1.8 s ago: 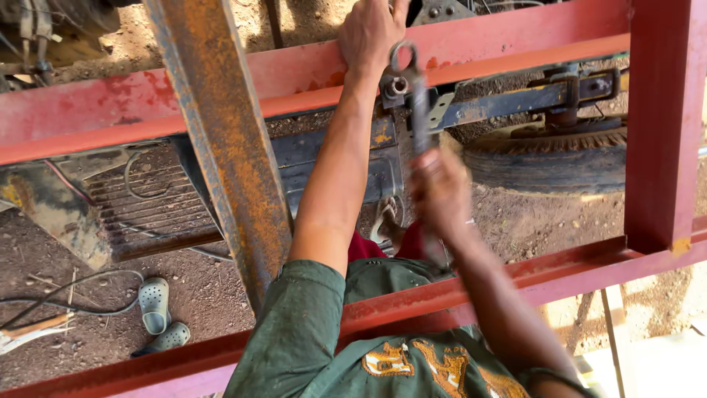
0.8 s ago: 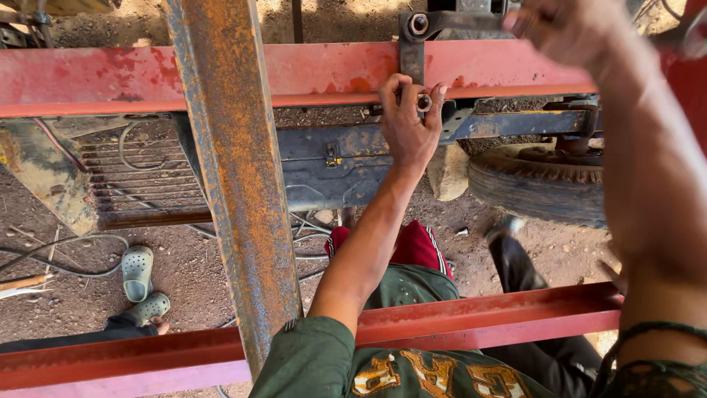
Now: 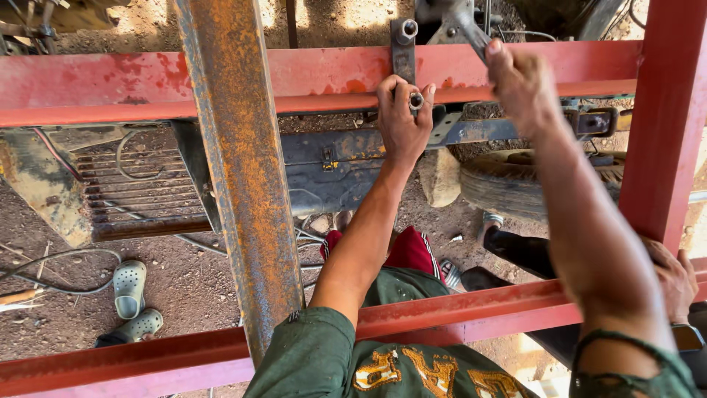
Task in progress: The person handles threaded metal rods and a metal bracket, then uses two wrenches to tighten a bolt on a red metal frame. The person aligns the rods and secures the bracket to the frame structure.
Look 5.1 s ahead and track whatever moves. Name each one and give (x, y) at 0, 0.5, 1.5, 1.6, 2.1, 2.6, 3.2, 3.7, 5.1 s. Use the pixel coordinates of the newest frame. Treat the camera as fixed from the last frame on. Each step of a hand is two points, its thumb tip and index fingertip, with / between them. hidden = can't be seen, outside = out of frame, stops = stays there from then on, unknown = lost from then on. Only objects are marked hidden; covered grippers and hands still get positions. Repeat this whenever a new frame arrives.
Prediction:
long double-ended ring wrench: (510, 77) (524, 14) (395, 139) (398, 130) (478, 84) outside (498, 96) (461, 80) (433, 44)
left hand: (433, 87)/(416, 93) (434, 92)/(416, 96) (416, 109)/(413, 101) (397, 105)/(407, 93) (431, 88)/(413, 93) (431, 88)/(414, 93) (431, 88)/(415, 92) (428, 89)/(412, 91) (427, 94)/(410, 99)
right hand: (494, 40)/(493, 85) (483, 8)/(501, 18) (395, 113)/(390, 118) (399, 115)/(394, 122) (468, 62)/(464, 61) (485, 6)/(500, 4) (470, 83)/(462, 88) (433, 77)/(448, 78) (392, 43)/(404, 21)

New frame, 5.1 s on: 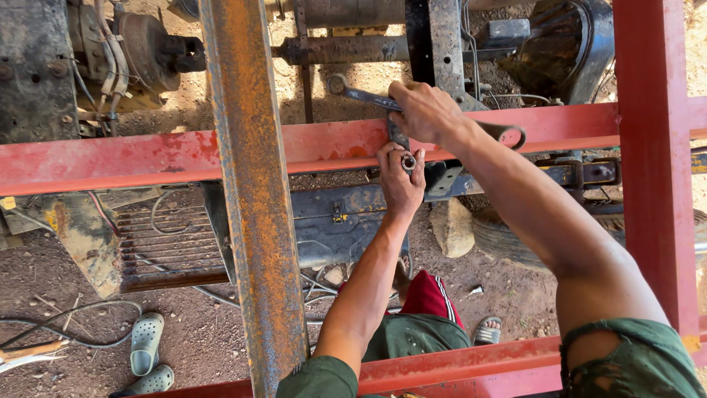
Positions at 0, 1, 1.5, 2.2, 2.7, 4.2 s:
long double-ended ring wrench: (425, 113) (423, 114) (432, 107) (426, 106) (415, 102) (491, 52)
left hand: (423, 152)/(408, 157) (426, 152)/(409, 154) (426, 167)/(404, 160) (394, 156)/(404, 153) (392, 155)/(404, 150) (398, 152)/(405, 148)
right hand: (391, 113)/(400, 96) (387, 111)/(401, 99) (387, 108)/(407, 93) (399, 109)/(408, 95) (383, 102)/(400, 86) (444, 72)/(456, 63)

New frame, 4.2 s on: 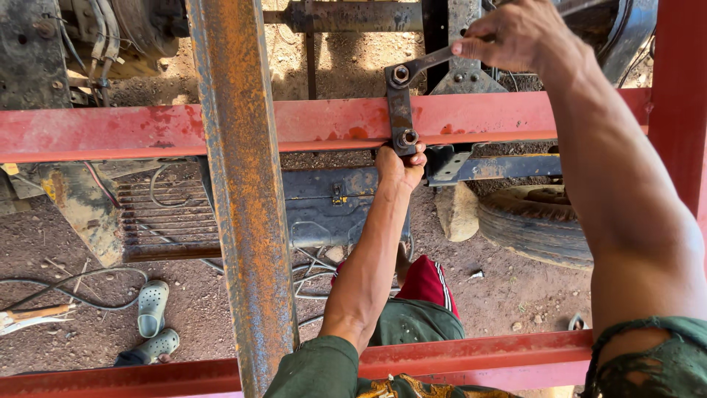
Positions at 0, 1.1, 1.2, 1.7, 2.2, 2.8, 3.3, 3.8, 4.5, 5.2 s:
long double-ended ring wrench: (508, 28) (443, 135) (489, 115) (502, 33) (465, 95) (422, 168) (532, 145) (508, 93) (519, 152) (519, 150)
dark metal bracket with threaded rods: (400, 109) (401, 103) (403, 104) (407, 104) (409, 105) (402, 98) (403, 97) (404, 96) (419, 98) (419, 103)
left hand: (400, 136)/(408, 132) (404, 131)/(409, 127) (404, 130)/(408, 128) (405, 132)/(411, 129) (404, 134)/(410, 130) (402, 128)/(408, 121) (402, 127)/(409, 120) (402, 128)/(409, 121) (402, 131)/(408, 122) (428, 80)/(407, 78)
right hand: (454, 51)/(468, 39) (442, 117)/(433, 131) (455, 90)/(459, 114) (488, 43)/(508, 49) unknown

